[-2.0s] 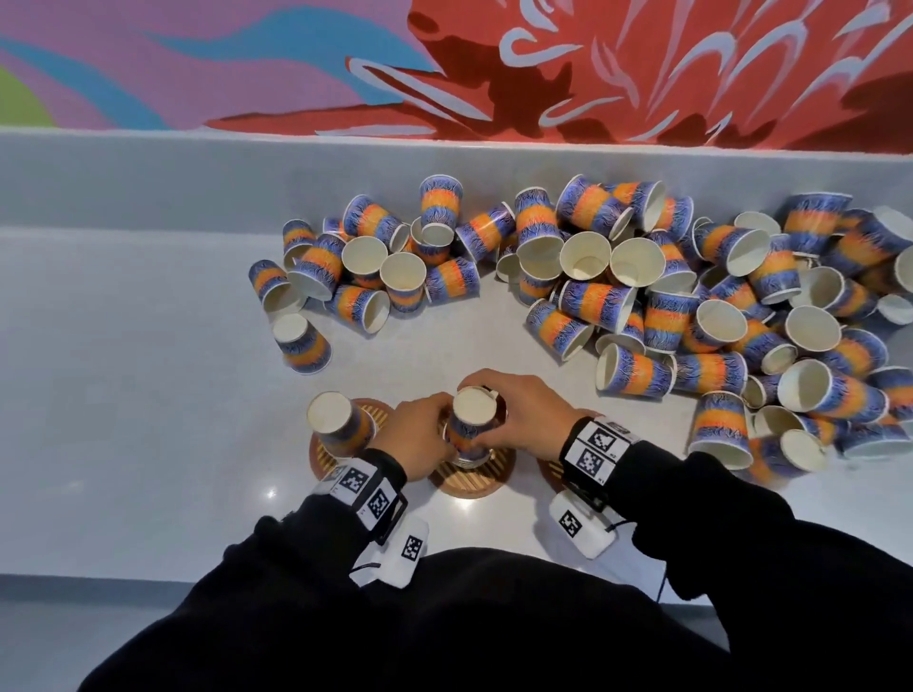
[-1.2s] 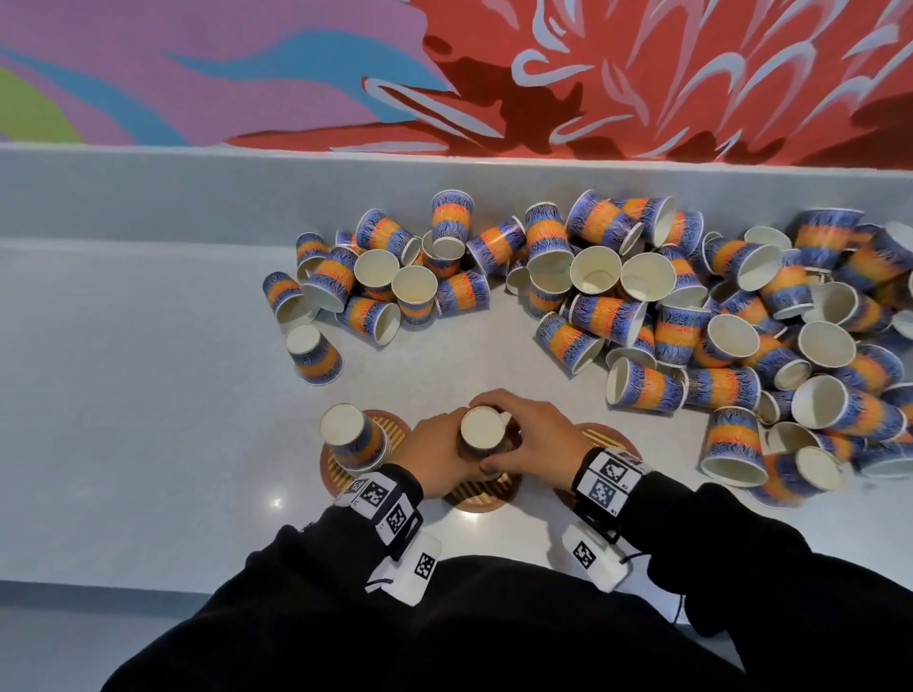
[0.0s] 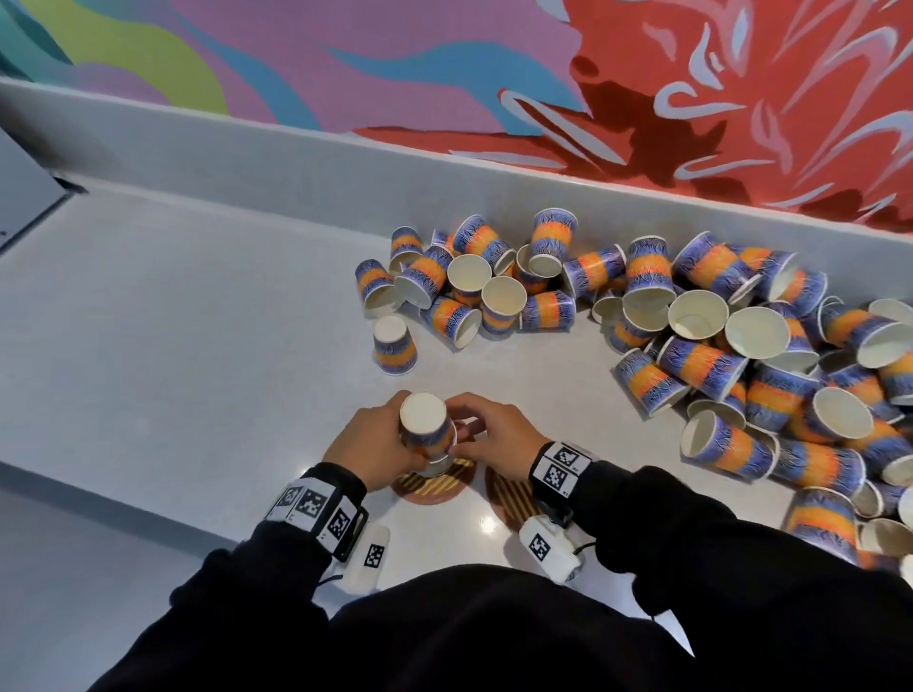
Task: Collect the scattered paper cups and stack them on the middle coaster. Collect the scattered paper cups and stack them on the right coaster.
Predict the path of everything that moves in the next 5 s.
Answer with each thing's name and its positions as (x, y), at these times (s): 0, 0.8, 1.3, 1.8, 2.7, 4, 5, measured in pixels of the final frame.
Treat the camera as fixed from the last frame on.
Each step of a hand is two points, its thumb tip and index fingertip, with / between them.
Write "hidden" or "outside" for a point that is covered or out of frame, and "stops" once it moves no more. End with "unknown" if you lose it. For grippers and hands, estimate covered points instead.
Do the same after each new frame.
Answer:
blue and orange paper cup: (394, 344) (394, 344) (395, 348) (456, 300) (421, 295) (513, 336) (641, 377)
blue and orange paper cup: (452, 321) (452, 321) (449, 330) (552, 318) hidden hidden hidden
blue and orange paper cup: hidden hidden hidden (445, 337) (445, 337) (600, 319) hidden
left hand: (428, 462)/(422, 405) (379, 346)/(380, 296) (387, 347)/(393, 322) (431, 330)/(456, 267) (445, 334)/(416, 285) (530, 381)/(529, 300) (678, 395)/(646, 356)
right hand: (452, 451)/(442, 410) (464, 357)/(467, 340) (470, 337)/(456, 324) (591, 328)/(598, 301) (507, 326)/(514, 302) (588, 374)/(582, 314) (673, 354)/(671, 335)

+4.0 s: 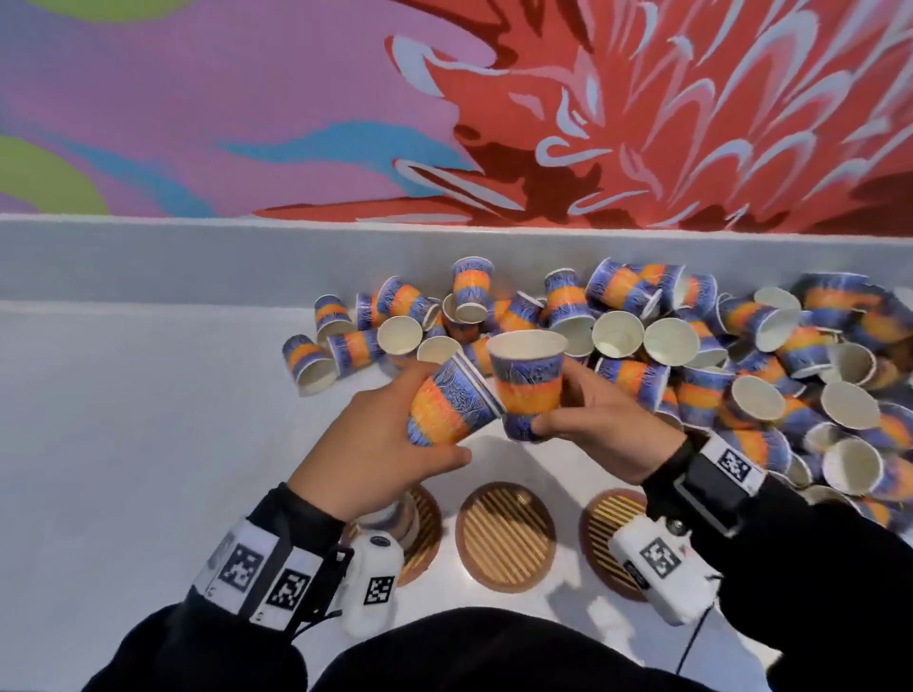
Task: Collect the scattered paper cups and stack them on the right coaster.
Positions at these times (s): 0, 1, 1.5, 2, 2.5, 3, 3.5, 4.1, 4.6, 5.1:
blue and orange paper cup: (451, 404) (589, 411) (611, 427) (619, 442) (593, 437) (530, 428) (560, 455) (557, 486) (452, 457) (366, 484)
blue and orange paper cup: (438, 354) (438, 354) (435, 366) (565, 375) hidden hidden hidden hidden hidden hidden
blue and orange paper cup: (633, 381) (633, 381) (633, 381) (633, 381) (633, 381) (633, 381) (603, 425) hidden hidden hidden
left hand: (475, 451)/(459, 366) (617, 428)/(581, 390) (465, 396)/(458, 376) (543, 358)/(546, 385) (619, 430)/(562, 368) (560, 428)/(520, 391) (581, 489)/(560, 425) (588, 515)/(565, 476) (487, 477)/(437, 421) (398, 500)/(349, 452)
right hand: (530, 427)/(513, 365) (604, 387)/(598, 366) (619, 392)/(586, 398) (615, 424)/(591, 404) (617, 422)/(596, 406) (588, 419)/(587, 404) (628, 430)/(611, 414) (561, 482)/(540, 451) (494, 446)/(479, 430) (403, 513)/(391, 463)

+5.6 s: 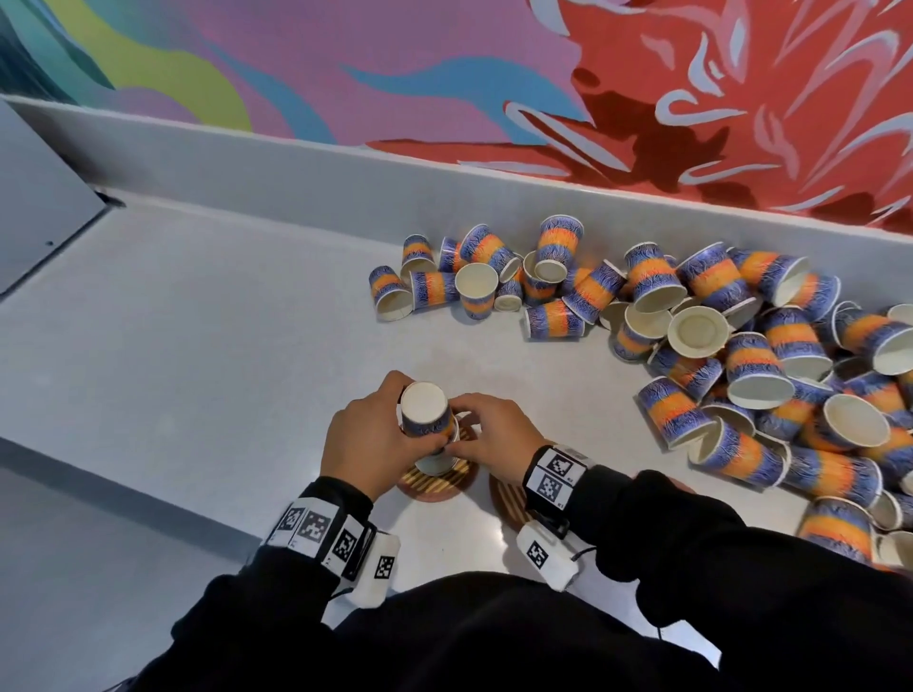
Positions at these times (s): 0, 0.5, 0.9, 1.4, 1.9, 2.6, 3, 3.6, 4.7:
blue and orange paper cup: (389, 293) (389, 293) (389, 293) (389, 291) (370, 320) (426, 308) (458, 300) (483, 328) (470, 300)
blue and orange paper cup: (476, 288) (476, 288) (476, 288) (471, 298) (460, 320) (444, 279) hidden hidden hidden
blue and orange paper cup: (434, 288) (434, 288) (434, 288) (434, 288) (434, 288) (434, 288) (434, 288) (422, 300) (473, 293)
left hand: (448, 437)/(414, 391) (373, 333)/(365, 313) (345, 302)/(367, 267) (368, 314)/(398, 277) (344, 341)/(379, 303) (414, 334)/(424, 297) (441, 304)/(437, 280) (414, 283)/(417, 277) (459, 300)/(474, 283)
right hand: (444, 447)/(438, 407) (487, 351)/(488, 323) (472, 317)/(478, 284) (463, 309)/(471, 312) (473, 324)/(472, 330) (447, 284)/(445, 297) (463, 296)/(466, 298) (473, 328)/(492, 294) (455, 321)/(470, 263)

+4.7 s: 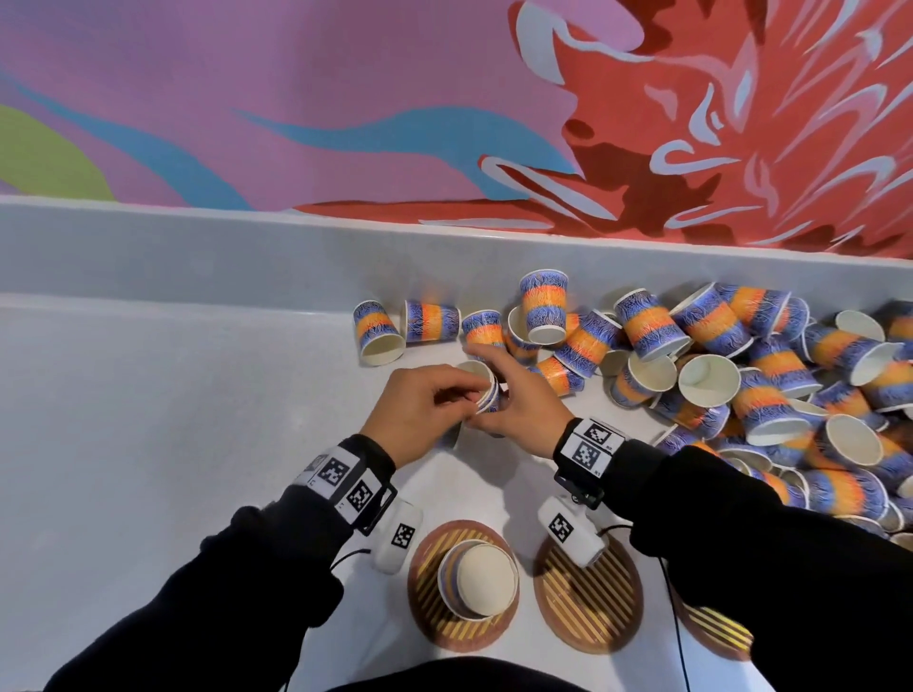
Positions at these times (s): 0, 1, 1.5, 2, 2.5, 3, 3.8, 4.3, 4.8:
blue and orange paper cup: (478, 395) (491, 394) (487, 406) (489, 419) (475, 402) (562, 423) (777, 588) (638, 574) (628, 587)
blue and orange paper cup: (377, 331) (377, 331) (377, 331) (375, 331) (445, 370) hidden hidden hidden hidden
left hand: (472, 404)/(487, 381) (432, 349)/(444, 312) (507, 408)/(501, 353) (355, 367)/(388, 335) (417, 340)/(430, 338) (581, 381)/(574, 339) (786, 656)/(722, 549) (631, 609)/(604, 547) (633, 609)/(603, 549)
right hand: (464, 422)/(466, 348) (471, 424)/(474, 357) (463, 429)/(470, 350) (468, 416)/(478, 380) (454, 426)/(457, 364) (521, 434)/(542, 305) (775, 584)/(755, 521) (645, 601)/(629, 536) (642, 614)/(621, 546)

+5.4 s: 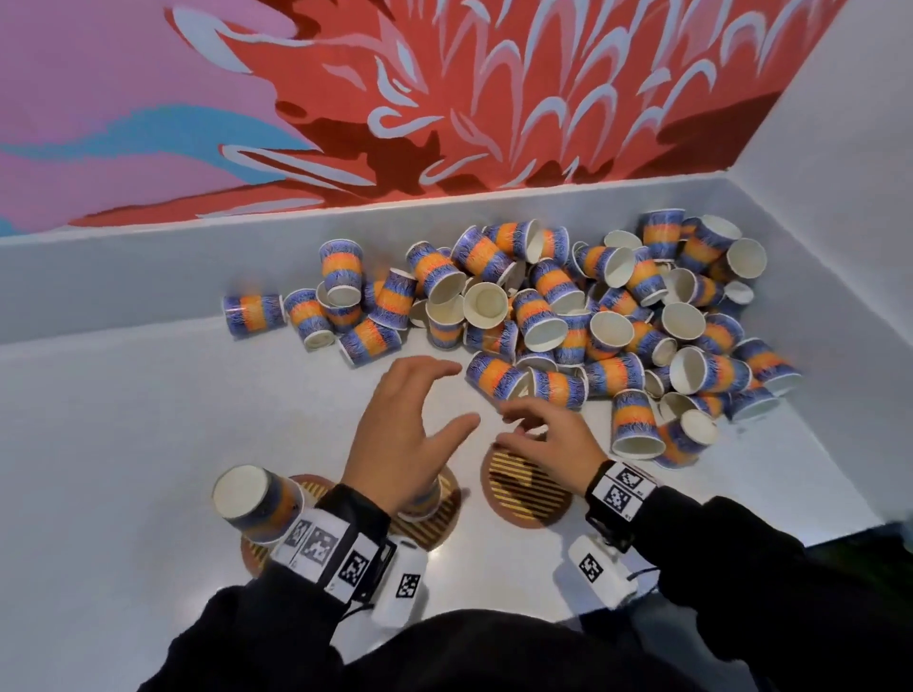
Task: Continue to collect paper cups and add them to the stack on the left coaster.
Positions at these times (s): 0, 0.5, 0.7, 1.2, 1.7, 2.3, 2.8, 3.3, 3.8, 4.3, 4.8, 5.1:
blue and orange paper cup: (556, 387) (564, 387) (558, 385) (554, 376) (391, 459) hidden hidden hidden hidden hidden hidden hidden
blue and orange paper cup: (635, 424) (640, 410) (632, 409) (630, 405) (496, 410) (432, 445) (412, 480) stops
blue and orange paper cup: (613, 375) (613, 375) (613, 375) (613, 375) (613, 375) (613, 375) (613, 375) (613, 375) (613, 375) (609, 465) (464, 383) (377, 428)
blue and orange paper cup: (686, 435) (686, 435) (686, 435) (686, 435) (686, 435) (686, 435) (686, 435) (686, 435) (686, 435) (690, 443) (579, 397) (506, 410)
left hand: (476, 416)/(459, 366) (570, 413)/(578, 375) (567, 416)/(565, 383) (585, 403)/(563, 352) (442, 474)/(392, 425) (443, 483)/(421, 448) (427, 514)/(405, 459) (476, 491)/(401, 389) (608, 470)/(613, 411) (605, 485)/(607, 441) (487, 391)/(439, 339) (392, 426)/(360, 397)
right hand: (498, 440)/(498, 412) (603, 422)/(624, 407) (607, 428)/(635, 395) (606, 412)/(607, 381) (470, 407)/(473, 378) (424, 466)/(432, 403) (404, 510)/(399, 451) (455, 474)/(455, 407) (671, 438)/(693, 402) (672, 445)/(690, 429) (561, 390)/(565, 358) (480, 383)/(479, 372)

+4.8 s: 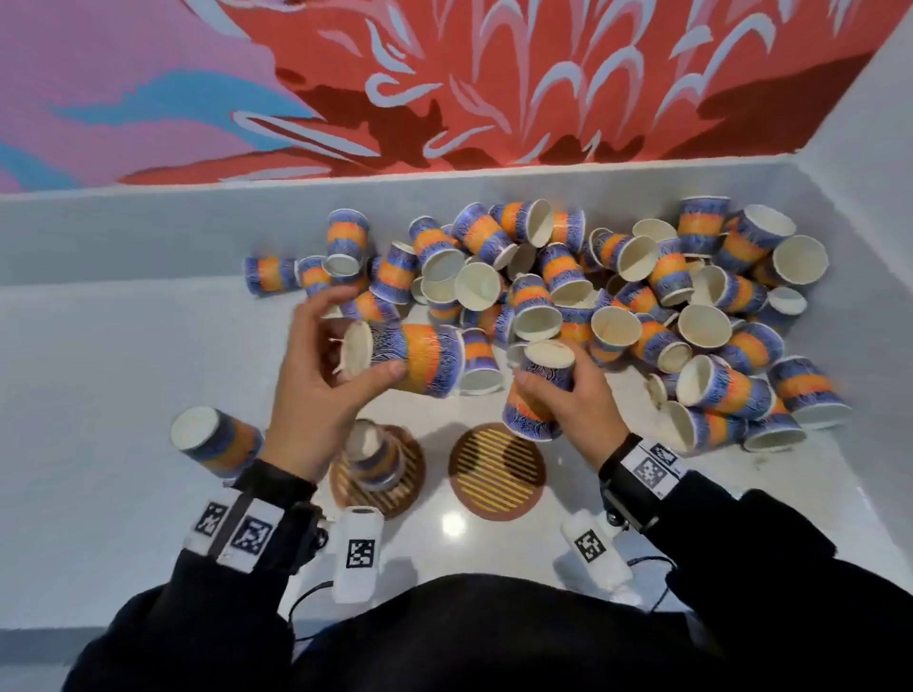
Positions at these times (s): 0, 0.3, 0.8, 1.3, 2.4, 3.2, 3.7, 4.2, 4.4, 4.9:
blue and orange paper cup: (405, 357) (300, 390) (352, 438) hidden hidden hidden hidden hidden hidden hidden
blue and orange paper cup: (538, 390) (444, 390) (416, 377) (354, 433) (361, 445) stops
blue and orange paper cup: (479, 362) (479, 362) (479, 362) (479, 362) (479, 362) (480, 360) (486, 370) (482, 379) (483, 384) (531, 341)
blue and orange paper cup: (534, 307) (534, 307) (534, 307) (534, 307) (534, 307) (533, 306) (555, 338) (563, 402) (556, 403) (549, 382)
left hand: (400, 364)/(364, 307) (303, 386)/(285, 355) (388, 443)/(362, 404) (396, 455)/(386, 428) (379, 398)/(353, 312) (471, 396)/(483, 364) (467, 382)/(474, 344) (479, 410)/(488, 356) (487, 401)/(475, 361) (558, 374)/(521, 306)
right hand: (519, 379)/(531, 346) (419, 359)/(433, 350) (409, 355)/(421, 328) (344, 448)/(352, 395) (436, 401)/(438, 369) (548, 316)/(542, 281) (571, 321)/(564, 312) (554, 403)/(553, 359) (544, 444)/(554, 358) (529, 408)/(537, 357)

